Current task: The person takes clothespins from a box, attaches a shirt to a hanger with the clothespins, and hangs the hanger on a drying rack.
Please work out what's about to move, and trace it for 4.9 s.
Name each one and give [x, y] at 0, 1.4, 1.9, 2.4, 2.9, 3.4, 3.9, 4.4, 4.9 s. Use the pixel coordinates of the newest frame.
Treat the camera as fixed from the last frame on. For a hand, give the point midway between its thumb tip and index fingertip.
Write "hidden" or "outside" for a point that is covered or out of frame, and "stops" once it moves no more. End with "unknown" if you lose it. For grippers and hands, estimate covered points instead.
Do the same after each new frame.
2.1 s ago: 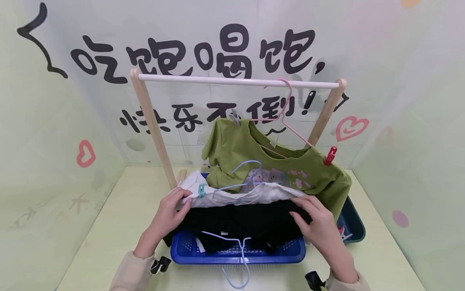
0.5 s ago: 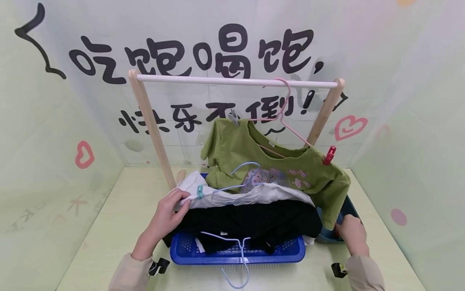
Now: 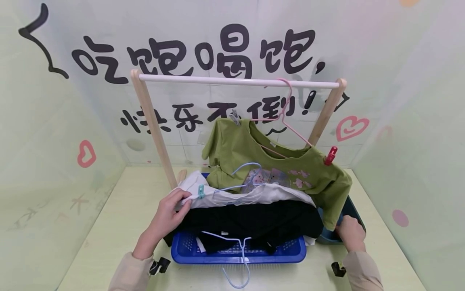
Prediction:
red clothespin: hidden hidden [343, 214] [346, 217] [343, 217] [314, 203] [303, 189] [298, 188] [294, 190]
right hand: [333, 227] [329, 220] [333, 216] [337, 217] [334, 216] [310, 202] [299, 189] [296, 187] [293, 188]

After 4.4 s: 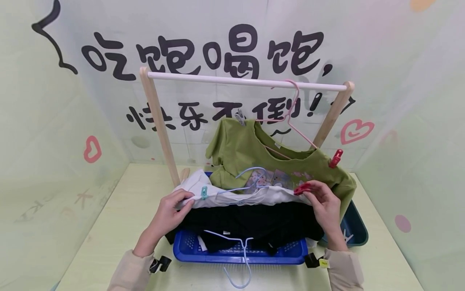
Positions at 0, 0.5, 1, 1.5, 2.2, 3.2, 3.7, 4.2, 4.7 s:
white T-shirt: [249, 196] [249, 197] [248, 196] [248, 197] [246, 197] [250, 183] [253, 171] [251, 173] [251, 176]
light blue wire hanger: [251, 188] [251, 187] [252, 187] [252, 188] [247, 187] [259, 135] [266, 111] [261, 115] [259, 121]
teal clothespin: [204, 192] [204, 193] [204, 192] [203, 193] [200, 193] [207, 135] [215, 109] [215, 112] [216, 118]
red clothespin: [302, 189] [298, 191] [295, 189] [294, 189] [294, 188] [318, 159] [322, 142] [315, 144] [310, 153]
left hand: [188, 201] [188, 201] [188, 201] [188, 201] [184, 201] [191, 144] [198, 118] [198, 119] [201, 124]
right hand: [299, 188] [296, 189] [290, 188] [290, 189] [292, 192] [318, 169] [322, 153] [315, 155] [309, 164]

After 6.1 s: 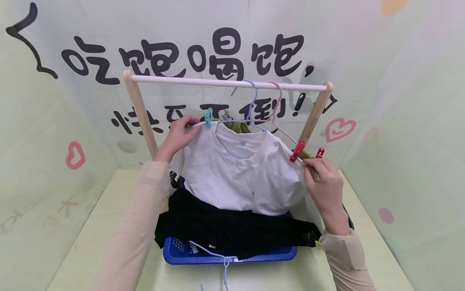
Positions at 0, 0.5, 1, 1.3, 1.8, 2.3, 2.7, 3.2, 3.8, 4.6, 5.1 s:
light blue wire hanger: [226, 257] [226, 257] [226, 257] [226, 257] [226, 257] [224, 254] [223, 255] [223, 249] [225, 211] [230, 206] [230, 207]
gray clothespin: hidden hidden hidden hidden hidden hidden hidden hidden [336, 216] [343, 212] [319, 209]
left hand: [193, 125] [186, 137] [178, 179] [174, 204] [173, 227] [172, 233] [172, 233] [171, 229] [171, 217] stops
right hand: [298, 163] [320, 170] [337, 181] [333, 190] [327, 211] [329, 223] [328, 223] [327, 221] [328, 217] [336, 208] [311, 207]

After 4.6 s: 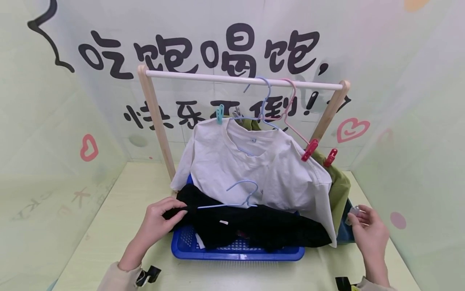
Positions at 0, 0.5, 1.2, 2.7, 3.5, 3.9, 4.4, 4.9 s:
gray clothespin: [354, 214] [330, 210] [262, 211] [186, 207] stops
right hand: [346, 210] [322, 208] [256, 210] [179, 205] [179, 203] [183, 205] [222, 214] [276, 217]

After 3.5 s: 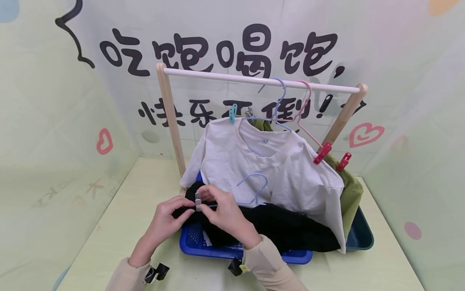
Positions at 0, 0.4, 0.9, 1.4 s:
right hand: [191, 199] [195, 201] [234, 211] [287, 218]

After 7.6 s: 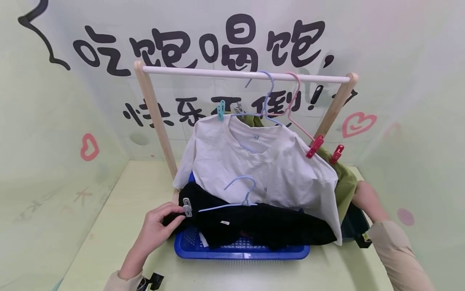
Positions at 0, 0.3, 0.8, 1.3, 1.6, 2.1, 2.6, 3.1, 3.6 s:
teal clothespin: hidden [355, 197] [361, 214] [330, 213] [298, 209] [280, 207] stops

